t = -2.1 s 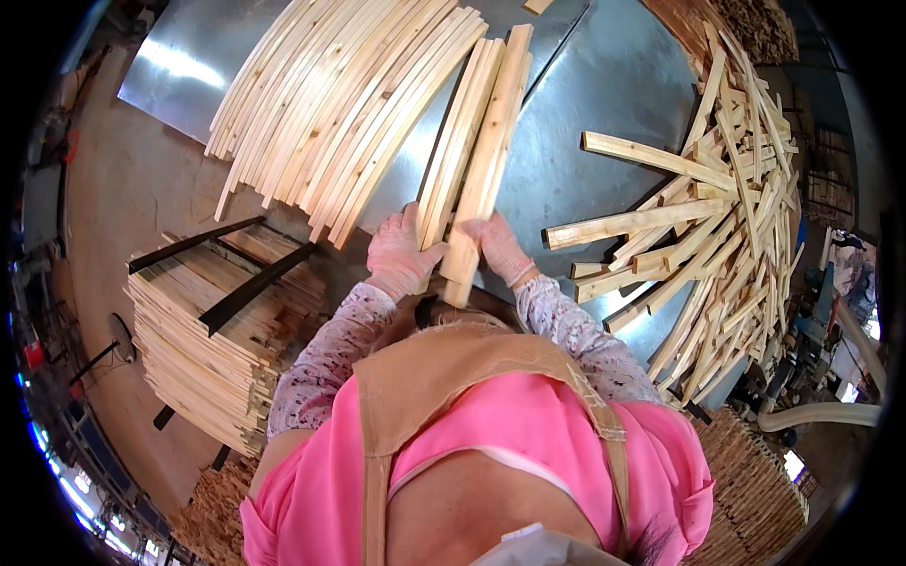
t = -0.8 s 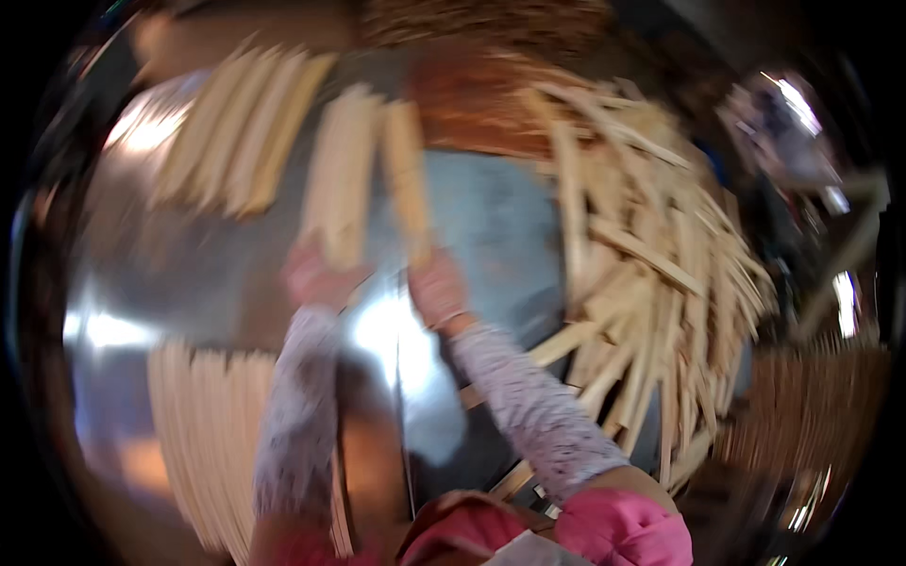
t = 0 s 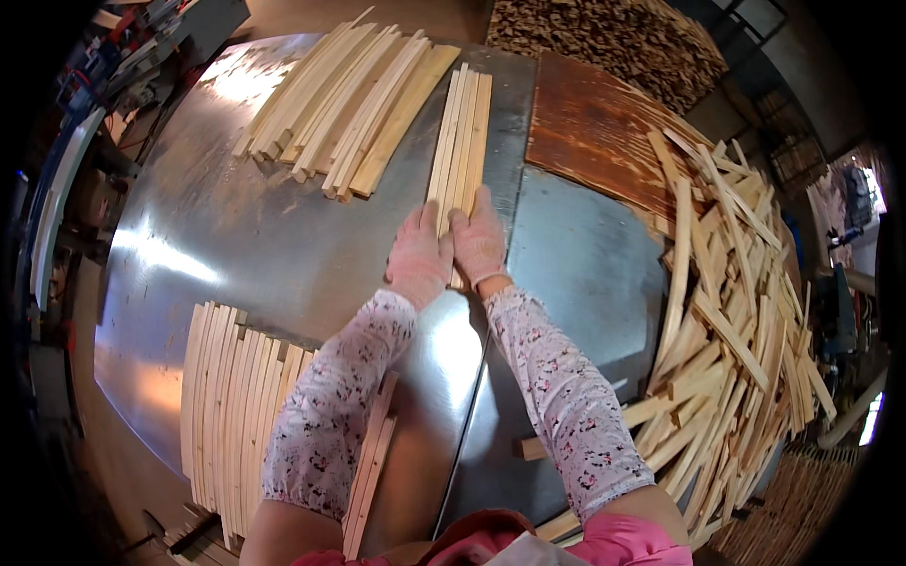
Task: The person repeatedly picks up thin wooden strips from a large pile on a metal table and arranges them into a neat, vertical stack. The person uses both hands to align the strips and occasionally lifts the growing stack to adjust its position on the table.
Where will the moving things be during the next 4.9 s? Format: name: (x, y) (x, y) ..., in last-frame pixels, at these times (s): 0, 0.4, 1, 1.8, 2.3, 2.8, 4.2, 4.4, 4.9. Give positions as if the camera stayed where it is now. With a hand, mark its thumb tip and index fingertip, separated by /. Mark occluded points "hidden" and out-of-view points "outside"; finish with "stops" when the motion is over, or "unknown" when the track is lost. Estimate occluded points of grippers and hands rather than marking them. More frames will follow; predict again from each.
bundle of pale wooden strips: (453, 163) (437, 151) (409, 121) (423, 131) (407, 124) (405, 120) (377, 81) stops
small bunch of yellowish wooden strips: (474, 163) (462, 155) (430, 127) (444, 135) (429, 126) (424, 121) (396, 93) stops
group of curved wooden strips: (347, 106) (347, 106) (331, 111) (341, 121) (325, 123) (329, 117) (322, 75) stops
long pale wooden strip: hidden hidden hidden hidden hidden hidden (663, 459) (663, 459) (664, 487)
left hand: (447, 232)/(431, 204) (380, 180)/(374, 161) (353, 169)/(334, 152) (311, 172)/(308, 152) (295, 163)/(285, 155) (307, 153)/(303, 165) (590, 518)/(582, 488) (611, 524)/(607, 488) (620, 536)/(622, 503)
right hand: (455, 214)/(476, 197) (431, 198)/(461, 180) (403, 172)/(426, 144) (406, 174)/(443, 155) (399, 158)/(429, 127) (392, 162)/(420, 131) (614, 542)/(624, 528) (644, 534)/(657, 518) (670, 481)/(685, 467)

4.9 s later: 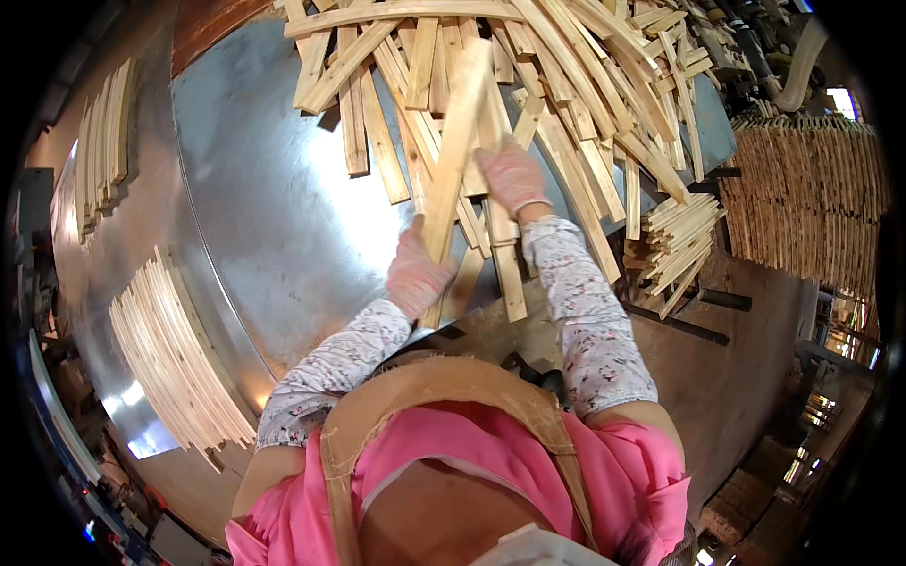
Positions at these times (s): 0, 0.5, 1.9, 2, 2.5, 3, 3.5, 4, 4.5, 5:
long pale wooden strip: (452, 170) (353, 212) (213, 321) (213, 320) (187, 312) (169, 360) hidden hidden hidden hidden
thin pale wooden strip: (500, 198) (457, 190) (202, 328) (194, 333) (211, 362) (211, 362) (211, 362) (211, 362) hidden hidden
yellowish wooden strip: hidden hidden hidden hidden hidden (351, 136) (379, 135) (330, 246) (230, 313) (218, 352)
flat pale wooden strip: hidden hidden hidden hidden hidden (390, 148) (413, 157) (344, 259) (243, 311) (239, 402)
left hand: (444, 254)/(412, 216) (374, 271)/(363, 235) (265, 376)/(231, 364) (267, 376)/(233, 364) (230, 372)/(229, 363) (189, 379)/(178, 371) (429, 202)/(407, 191) (364, 266)/(354, 256) (288, 380)/(258, 377) (227, 399)/(198, 374)
right hand: (479, 163)/(505, 141) (447, 245)/(448, 224) (241, 356)/(243, 340) (197, 297)/(190, 274) (212, 301)/(208, 274) (349, 265)/(356, 239) (415, 272)/(437, 246) (384, 354)/(376, 309) (318, 349)/(319, 330) (297, 356)/(283, 322)

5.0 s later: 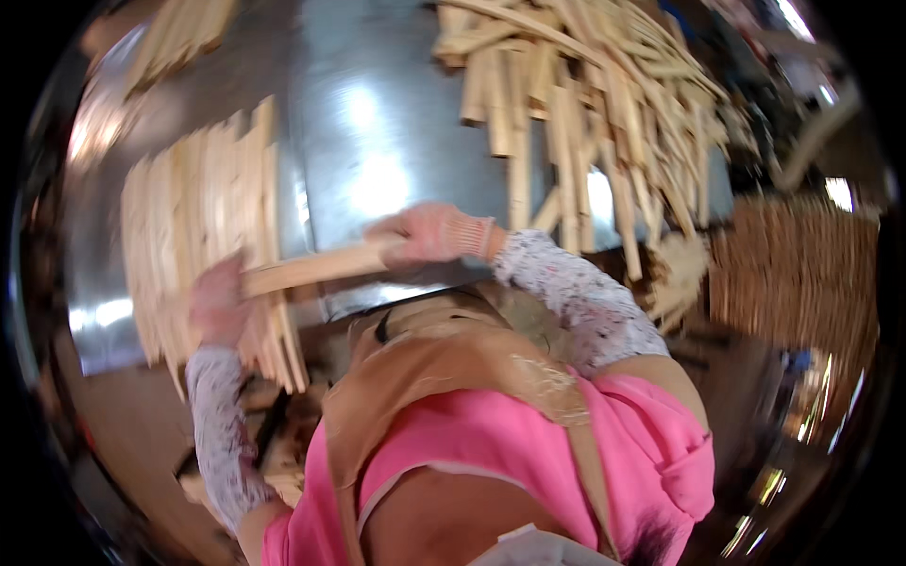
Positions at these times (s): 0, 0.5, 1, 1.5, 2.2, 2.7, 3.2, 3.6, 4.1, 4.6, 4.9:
flat pale wooden strip: (319, 266) (205, 240) (195, 237) (195, 237) (195, 237) (194, 254) (200, 245) hidden hidden hidden hidden
tan wooden strip: hidden (578, 131) (523, 183) (426, 189) (287, 211) (282, 268) hidden hidden hidden hidden hidden
narrow pale wooden strip: (565, 167) (565, 167) (565, 167) (554, 192) (269, 175) (263, 257) hidden hidden hidden hidden hidden
flat light wooden strip: (563, 199) (563, 199) (563, 199) (563, 199) (563, 199) (560, 178) (287, 222) (281, 243) hidden hidden hidden
flat tan wooden strip: (520, 149) (520, 149) (520, 149) (520, 149) (520, 149) (520, 149) (520, 149) (536, 139) (525, 185) (383, 156) (286, 217)
curved pale wooden strip: hidden hidden hidden hidden hidden hidden hidden (625, 200) (621, 187) (589, 166) (574, 210)
left hand: (257, 290)/(236, 249) (251, 235)/(224, 218) (539, 192)/(548, 162) (461, 204)/(437, 195) (284, 230)/(258, 217) (208, 298)/(188, 293) (208, 297)/(177, 284) (241, 253)/(212, 235) (543, 205)/(537, 209) (380, 235)/(361, 223) (304, 300)/(267, 282)
right hand: (400, 244)/(387, 214) (582, 197)/(584, 197) (593, 258)/(579, 257) (539, 236)/(552, 224) (573, 196)/(592, 200) (539, 185)/(546, 184) (312, 294)/(317, 280) (536, 217)/(555, 202) (619, 251)/(633, 239) (580, 245)/(600, 227) (594, 311)/(605, 279)

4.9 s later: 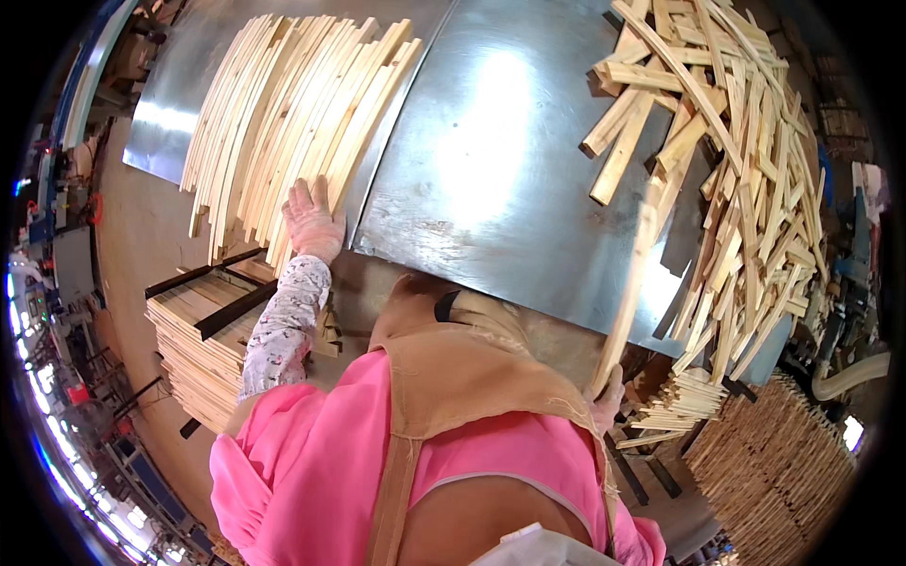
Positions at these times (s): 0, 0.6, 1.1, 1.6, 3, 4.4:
curved pale wooden strip: (631, 283) (386, 130) (427, 106) hidden hidden hidden
bowed wooden strip: (687, 78) (687, 78) (660, 62) hidden hidden hidden
light wooden strip: hidden (664, 78) (664, 78) (669, 87) (379, 150) hidden
slender wooden strip: hidden hidden hidden (700, 80) (397, 144) hidden
left hand: (340, 213)/(316, 178) (333, 178)/(314, 164) (623, 82)/(606, 43) (640, 107)/(603, 78) (267, 165)/(256, 146) (571, 233)/(568, 205)
right hand: (589, 384)/(618, 363) (361, 223)/(382, 188) (706, 128)/(717, 115) (683, 133)/(706, 131) (384, 220)/(392, 187) (667, 268)/(689, 254)

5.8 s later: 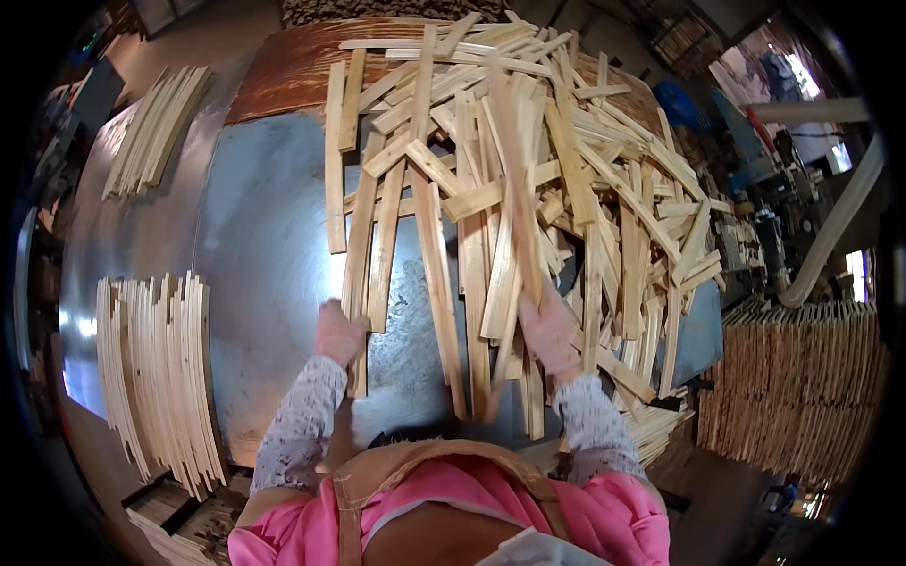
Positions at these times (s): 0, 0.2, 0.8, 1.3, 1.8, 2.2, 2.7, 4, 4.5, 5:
brownish wooden strip: (360, 241) (351, 286) (279, 324) (229, 352) (215, 376) hidden hidden hidden hidden hidden
pinkish wooden strip: (515, 184) (560, 106) hidden hidden hidden hidden hidden hidden hidden hidden
whitish wooden strip: (503, 255) (503, 255) (531, 227) (512, 310) (253, 337) (226, 382) hidden hidden hidden hidden
knotty wooden strip: (385, 241) (385, 241) (385, 241) (385, 241) (351, 307) (291, 340) (225, 378) hidden hidden hidden
small bunch of wooden strips: (334, 156) (334, 156) (334, 156) (334, 156) (334, 156) (334, 156) (327, 163) (294, 269) (284, 299) (256, 343)
wide pale wooden strip: hidden hidden hidden hidden hidden hidden (393, 87) (413, 74) (267, 293) (176, 382)
left hand: (363, 322)/(337, 309) (349, 398)/(322, 386) (259, 391)/(236, 376) (243, 410)/(221, 391) (278, 410)/(261, 408) (289, 399)/(282, 391) (260, 362)/(247, 344) (304, 345)/(304, 325) (288, 372)/(296, 368) (222, 456)/(241, 445)
right hand: (527, 287)/(536, 264) (562, 148)/(574, 135) (470, 298)/(492, 273) (474, 354)/(518, 339) (356, 357)/(378, 330) (294, 425)/(292, 409) (318, 248)/(341, 223) (417, 126)/(434, 118) (298, 362)/(294, 347) (253, 432)/(268, 393)

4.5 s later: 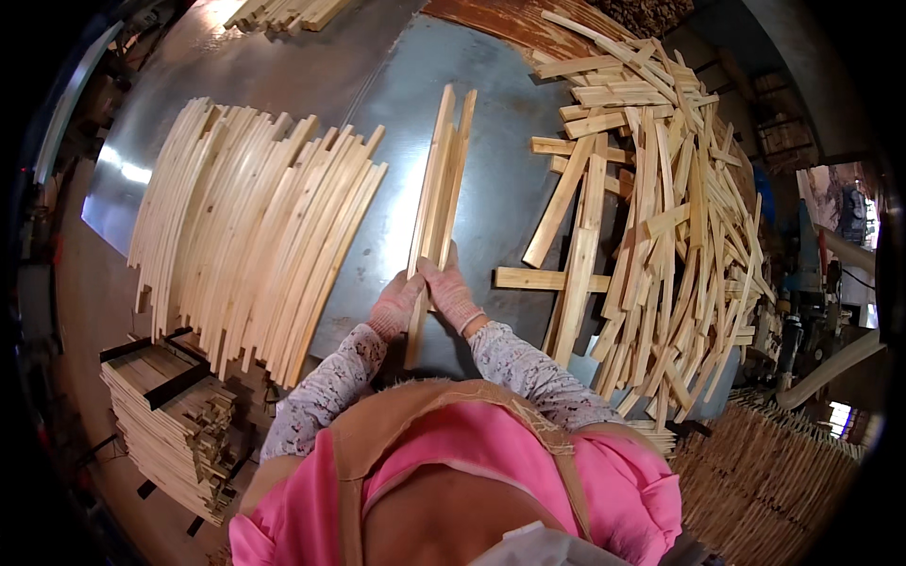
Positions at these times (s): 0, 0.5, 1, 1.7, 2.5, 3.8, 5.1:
small bunch of wooden strips: (436, 205) (382, 237) (355, 279) (377, 255) (414, 176) hidden hidden
wide pale wooden strip: (456, 191) (331, 242) (694, 393) (477, 378) hidden hidden hidden
long curved wooden strip: (582, 255) (582, 255) (582, 255) (582, 255) (582, 255) (542, 238) (398, 249)
left hand: (420, 277)/(415, 276) (309, 348)/(328, 340) (432, 352)/(436, 337) (358, 340)/(351, 329) (379, 252)/(385, 244) (373, 295)/(355, 256) (329, 343)/(309, 327)
right hand: (426, 271)/(426, 255) (338, 329)/(367, 293) (546, 398)/(561, 371) (510, 427)/(517, 411) (382, 340)/(394, 326) (531, 303)/(529, 276) (387, 238)/(408, 232)

